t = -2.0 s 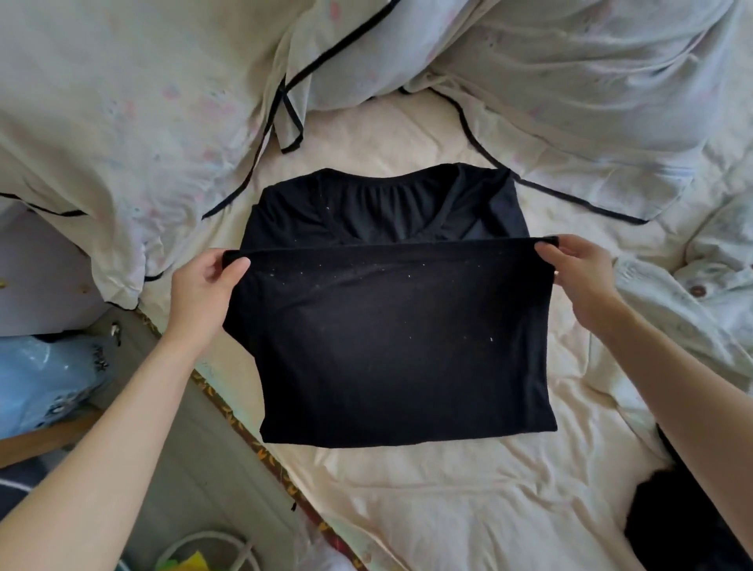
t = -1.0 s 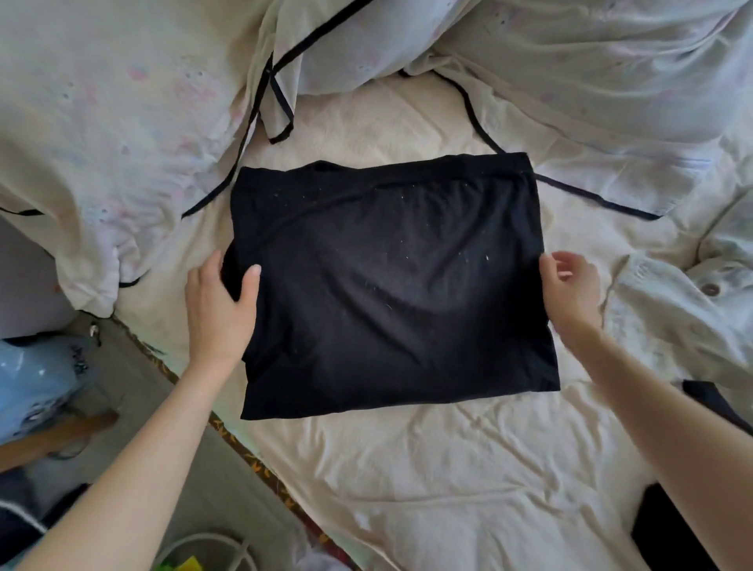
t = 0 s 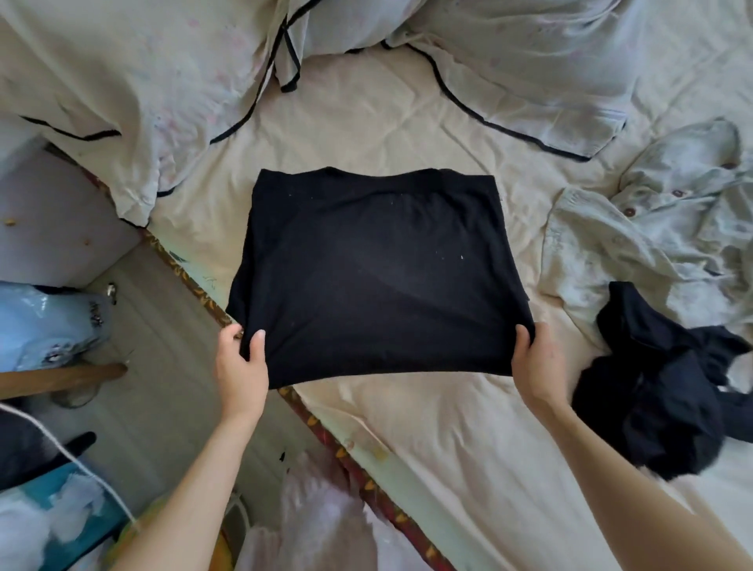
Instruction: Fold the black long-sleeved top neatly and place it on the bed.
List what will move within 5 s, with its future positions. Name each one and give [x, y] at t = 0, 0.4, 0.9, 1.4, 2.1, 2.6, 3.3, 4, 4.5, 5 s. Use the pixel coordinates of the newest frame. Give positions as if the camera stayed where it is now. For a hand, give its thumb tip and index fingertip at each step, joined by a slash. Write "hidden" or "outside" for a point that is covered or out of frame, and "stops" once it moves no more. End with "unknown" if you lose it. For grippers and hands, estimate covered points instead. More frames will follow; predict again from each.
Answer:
black long-sleeved top: [380, 277] [389, 330] [408, 335] [457, 328] [459, 330] [401, 342] [370, 323] [382, 340] outside outside
left hand: [257, 329]/[237, 321] [280, 405]/[284, 409] [343, 375]/[333, 366] [462, 427]/[466, 396] [435, 399]/[404, 387] [323, 374]/[301, 355] [276, 321]/[267, 319] [232, 306]/[220, 289] [532, 335]/[515, 292] outside
right hand: [523, 324]/[522, 341] [519, 390]/[529, 379] [429, 393]/[427, 369] [513, 375]/[504, 382] [518, 392]/[526, 391] [491, 386]/[490, 385] [425, 260]/[439, 246] [520, 288]/[520, 283] outside unknown

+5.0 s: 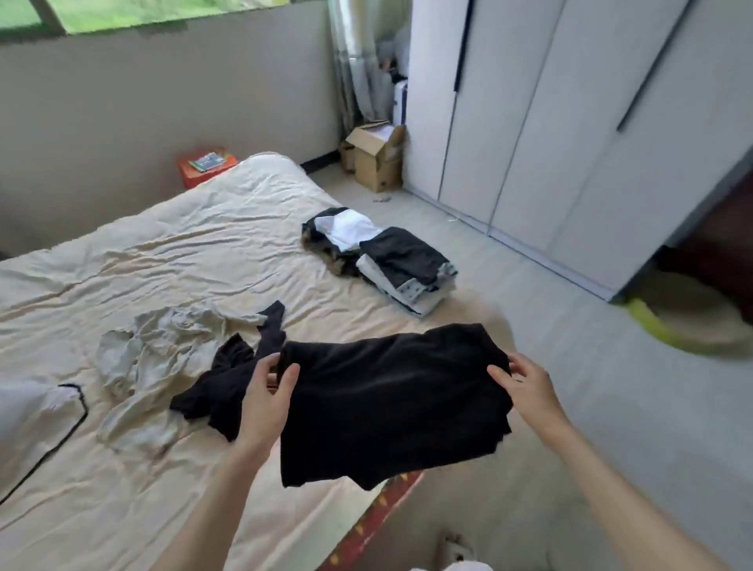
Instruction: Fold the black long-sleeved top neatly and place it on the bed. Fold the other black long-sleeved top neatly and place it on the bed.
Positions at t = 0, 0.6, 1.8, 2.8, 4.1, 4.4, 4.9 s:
black long-sleeved top: [394, 404] [594, 320] [561, 154] [413, 173] [358, 229] stops
left hand: [294, 364]/[286, 355] [516, 276]/[505, 273] [519, 151]/[509, 155] [411, 188]/[408, 197] [351, 207]/[336, 218] [392, 202]/[386, 209] [597, 251]/[617, 268]
right hand: [487, 367]/[484, 361] [690, 299]/[692, 296] [584, 125]/[584, 124] [386, 146]/[383, 150] [340, 198]/[318, 201] [371, 184]/[350, 182] [548, 243]/[547, 257]

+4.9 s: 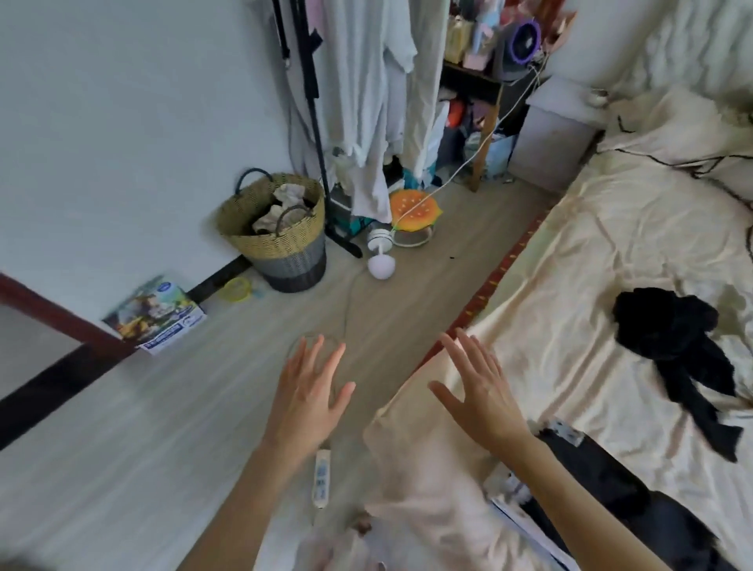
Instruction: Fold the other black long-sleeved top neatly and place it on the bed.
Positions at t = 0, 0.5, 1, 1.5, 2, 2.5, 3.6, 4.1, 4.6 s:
black long-sleeved top: [673, 336] [673, 336] [673, 336] [673, 336] [673, 336] [673, 336] [673, 336] [679, 306] outside
left hand: [352, 378]/[341, 338] [262, 321]/[258, 293] [241, 186]/[241, 169] [257, 134]/[264, 117] [379, 131]/[394, 117] [514, 136]/[536, 127] [603, 268]/[624, 278] [653, 271]/[654, 271] outside
right hand: [428, 378]/[443, 329] [331, 299]/[343, 262] [292, 179]/[305, 152] [290, 132]/[316, 111] [414, 134]/[447, 118] [548, 148]/[588, 153] [593, 298]/[619, 307] [657, 286]/[660, 279] outside

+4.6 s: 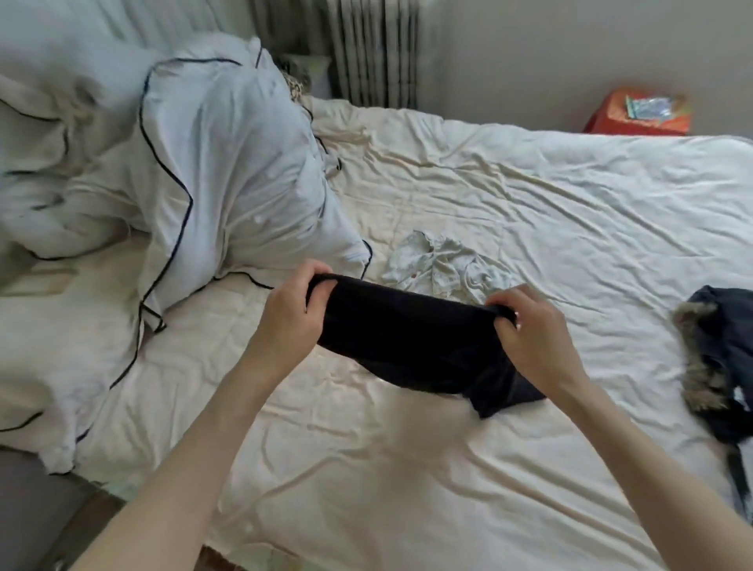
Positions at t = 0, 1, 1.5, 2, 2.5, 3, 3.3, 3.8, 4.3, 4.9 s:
black long-sleeved top: [418, 344] [5, 375] [24, 383] [70, 371] [9, 533] [200, 436] [230, 396] [273, 396] [264, 397] [259, 397]
left hand: [330, 280]/[337, 281] outside outside outside unknown
right hand: [501, 318]/[486, 305] outside outside [41, 87]/[97, 117] unknown

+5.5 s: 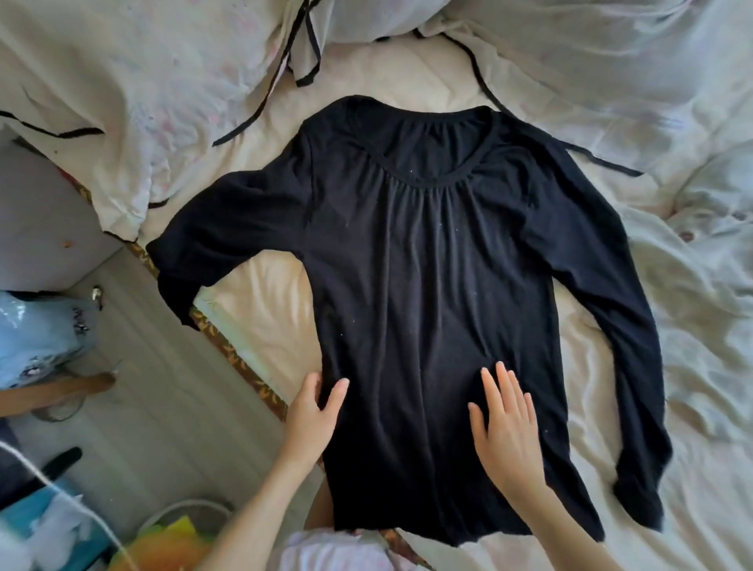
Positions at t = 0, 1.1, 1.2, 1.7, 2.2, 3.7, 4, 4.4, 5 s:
black long-sleeved top: [433, 324] [460, 380] [461, 387] [447, 354] [444, 349] [419, 336] [432, 316] [426, 312] [436, 309]
left hand: [342, 379]/[334, 386] [327, 559]/[322, 546] [317, 566]/[311, 555] outside/[325, 533] [464, 479]/[460, 438] [531, 276]/[503, 260] [463, 271]/[469, 271] [553, 165]/[524, 163] [531, 175]/[523, 161]
right hand: [474, 407]/[487, 374] [623, 528]/[618, 560] [639, 527]/outside [655, 529]/[662, 554] [707, 460]/[702, 459] [560, 317]/[550, 316] [560, 289]/[531, 291] [549, 248]/[524, 256] [557, 263]/[548, 267]

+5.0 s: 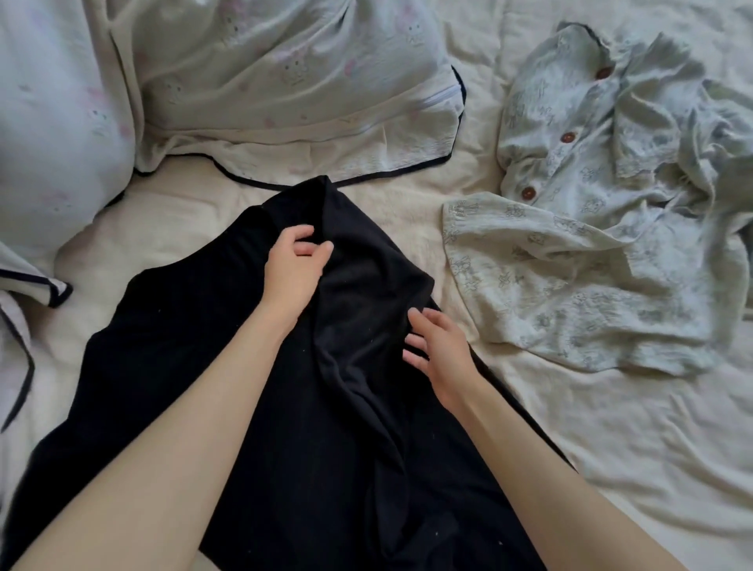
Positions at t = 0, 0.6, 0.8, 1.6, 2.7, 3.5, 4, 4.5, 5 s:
black long-sleeved top: [324, 430] [326, 445] [319, 458] [320, 458] [303, 504] [319, 509] [322, 477] [304, 495] [285, 535]
left hand: [327, 241]/[315, 228] [364, 540]/[365, 532] [361, 561]/[348, 545] outside outside outside/[6, 559] [41, 568]/[39, 551] outside outside
right hand: [409, 310]/[411, 308] [404, 558]/[399, 523] outside outside/[360, 564] outside [213, 564]/[203, 503] [188, 517]/[171, 459] [182, 516]/[170, 456] [191, 526]/[185, 464]

